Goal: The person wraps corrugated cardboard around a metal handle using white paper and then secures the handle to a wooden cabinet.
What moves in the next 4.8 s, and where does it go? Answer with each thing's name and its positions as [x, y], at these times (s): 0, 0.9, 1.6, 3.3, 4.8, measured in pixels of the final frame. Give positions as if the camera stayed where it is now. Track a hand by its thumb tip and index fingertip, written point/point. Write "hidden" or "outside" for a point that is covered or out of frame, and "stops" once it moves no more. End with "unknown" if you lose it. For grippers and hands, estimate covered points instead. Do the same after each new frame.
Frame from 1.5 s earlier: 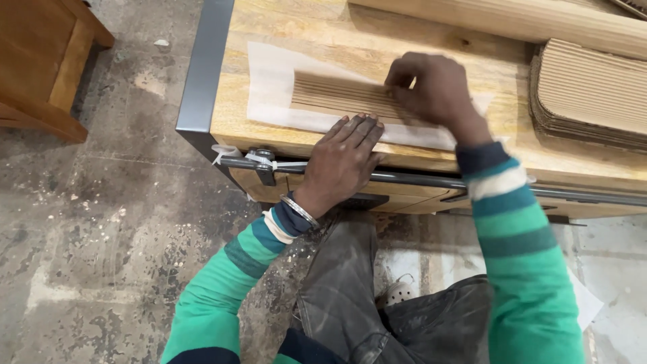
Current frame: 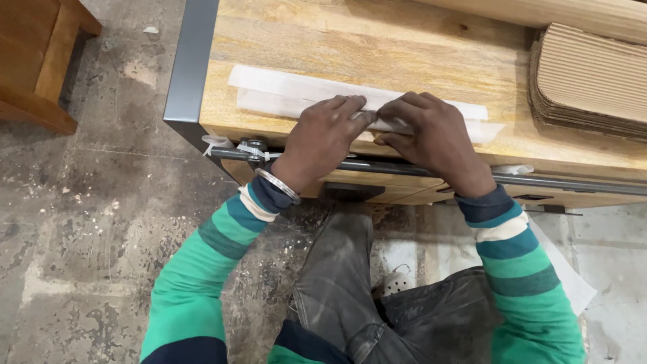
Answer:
white wrapping sheet: [364, 104] [367, 94] [369, 94] [447, 126] [482, 224]
left hand: [352, 125]/[367, 110] [361, 95]/[350, 85] [362, 91]/[351, 85] [327, 128]/[332, 126] unknown
right hand: [377, 138]/[385, 115] [383, 110]/[387, 94] [384, 96]/[386, 89] [392, 128]/[386, 108] [462, 232]/[489, 205]

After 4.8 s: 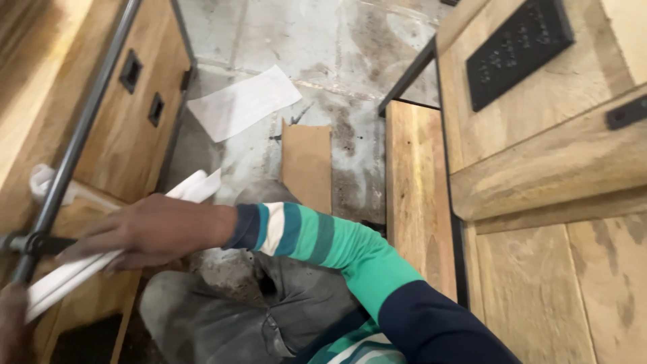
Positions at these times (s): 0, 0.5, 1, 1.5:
white wrapping sheet: [101, 258] [111, 241] outside outside
right hand: [113, 276]/[59, 260] [179, 212]/[151, 201] [103, 273]/[78, 272] [104, 233]/[81, 231]

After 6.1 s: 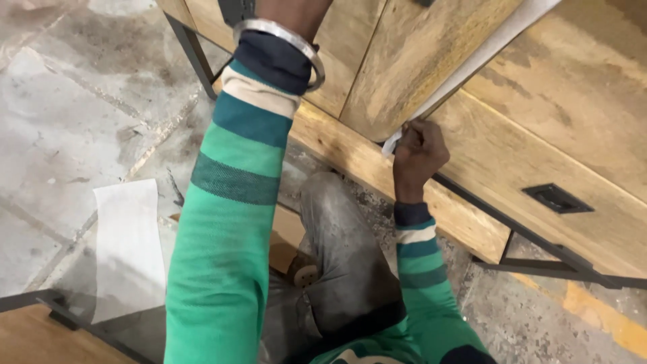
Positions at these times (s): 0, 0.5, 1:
white wrapping sheet: [480, 59] [497, 58] hidden
right hand: [413, 125]/[414, 127] [514, 54]/[514, 49] [447, 85]/[456, 80]

